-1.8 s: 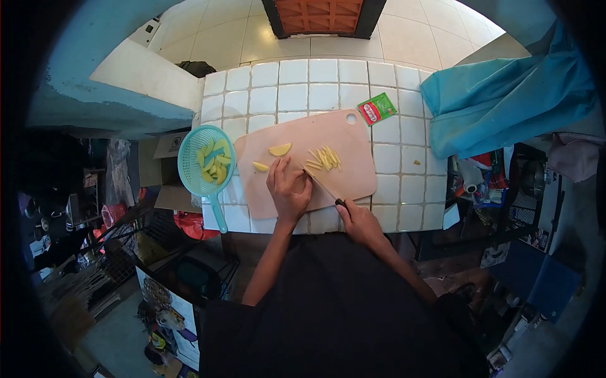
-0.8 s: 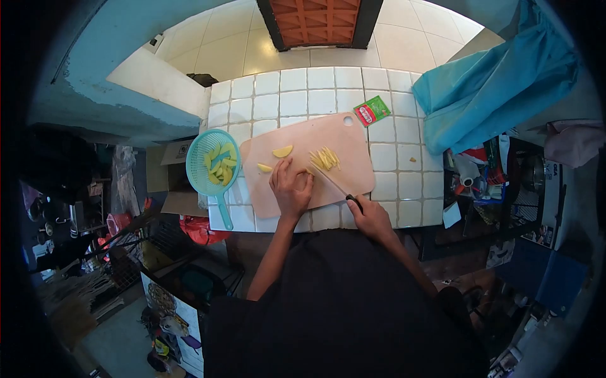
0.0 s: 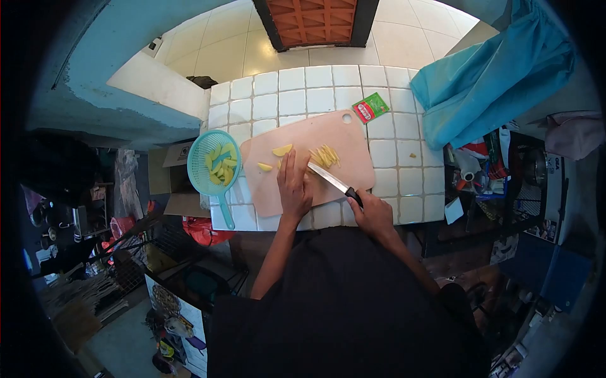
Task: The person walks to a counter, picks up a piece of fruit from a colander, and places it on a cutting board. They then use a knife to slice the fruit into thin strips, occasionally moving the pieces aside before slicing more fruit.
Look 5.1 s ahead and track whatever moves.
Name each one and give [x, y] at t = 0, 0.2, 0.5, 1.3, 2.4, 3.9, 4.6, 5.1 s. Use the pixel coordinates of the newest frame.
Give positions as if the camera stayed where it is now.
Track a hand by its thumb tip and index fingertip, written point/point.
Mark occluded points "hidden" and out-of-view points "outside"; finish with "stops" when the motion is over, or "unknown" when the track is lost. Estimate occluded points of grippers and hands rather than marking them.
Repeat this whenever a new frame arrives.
wide yellow fruit wedge: [282, 150] [282, 150] [282, 150] [282, 150] [282, 149] [297, 172] [303, 169] hidden
left hand: [305, 177]/[308, 156] [305, 174]/[300, 162] [307, 175]/[303, 169] [307, 174]/[304, 170] [285, 153]/[277, 139] [294, 180]/[289, 164] [302, 181]/[299, 161] [308, 168]/[316, 157]
right hand: [349, 199]/[359, 199] [348, 198]/[354, 202] [340, 201]/[345, 206] [339, 198]/[344, 202] [343, 201]/[345, 205] [348, 195]/[349, 206] [337, 201]/[345, 200] [338, 204]/[350, 202]

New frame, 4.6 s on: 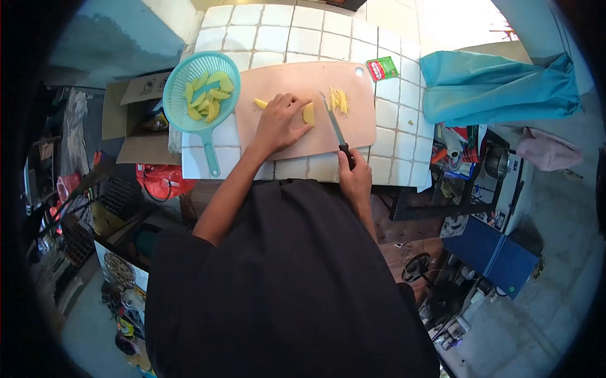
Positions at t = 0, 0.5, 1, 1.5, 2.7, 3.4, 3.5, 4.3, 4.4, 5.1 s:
black-handled kitchen knife: [338, 132] [343, 137] [343, 140] [340, 140] [324, 140] [323, 139] [323, 138] [325, 145] [329, 147] [324, 144]
left hand: [307, 126]/[308, 104] [319, 112]/[332, 103] [314, 113]/[330, 101] [316, 114]/[334, 100] [312, 122]/[310, 103] stops
right hand: [340, 152]/[345, 153] [343, 157]/[353, 156] [343, 160]/[351, 159] [341, 160]/[351, 157] [329, 157]/[327, 163] [329, 156]/[327, 159] [329, 156]/[327, 160] [330, 162]/[332, 169] [333, 162]/[333, 172] [328, 157]/[328, 169]

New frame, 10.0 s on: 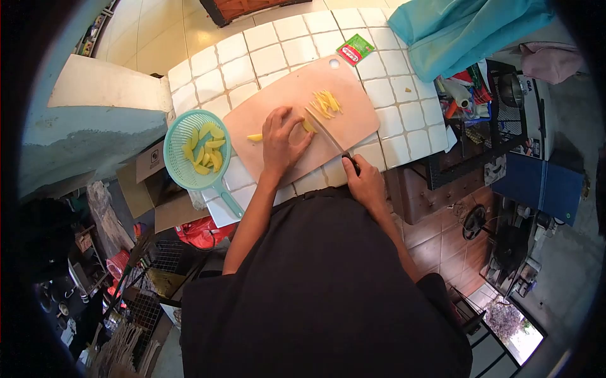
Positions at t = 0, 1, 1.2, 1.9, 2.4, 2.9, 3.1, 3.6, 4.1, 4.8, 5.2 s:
right hand: [345, 158]/[351, 167] [343, 159]/[347, 168] [338, 160]/[342, 169] [336, 162]/[340, 169] [336, 161]/[340, 166] [333, 159]/[338, 164] [340, 162]/[345, 170] [346, 155]/[348, 163] [344, 160]/[354, 157] [339, 155]/[340, 164] [338, 157]/[338, 166]

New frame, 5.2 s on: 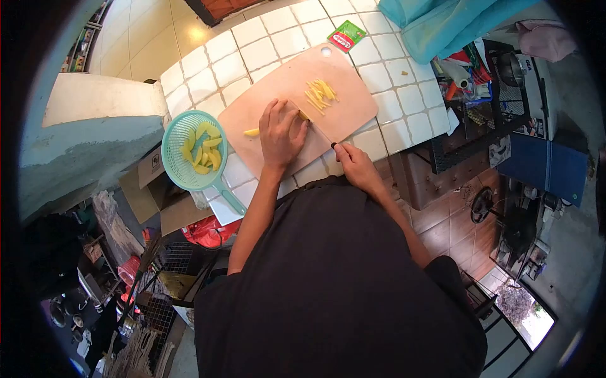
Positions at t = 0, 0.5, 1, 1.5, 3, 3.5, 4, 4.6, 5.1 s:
right hand: [336, 146]/[337, 155] [332, 142]/[337, 150] [345, 142]/[348, 154] [344, 147]/[350, 157] [342, 148]/[342, 167] [337, 147]/[342, 158] [334, 150]/[341, 157] [341, 152]/[347, 161] [339, 149]/[344, 161]

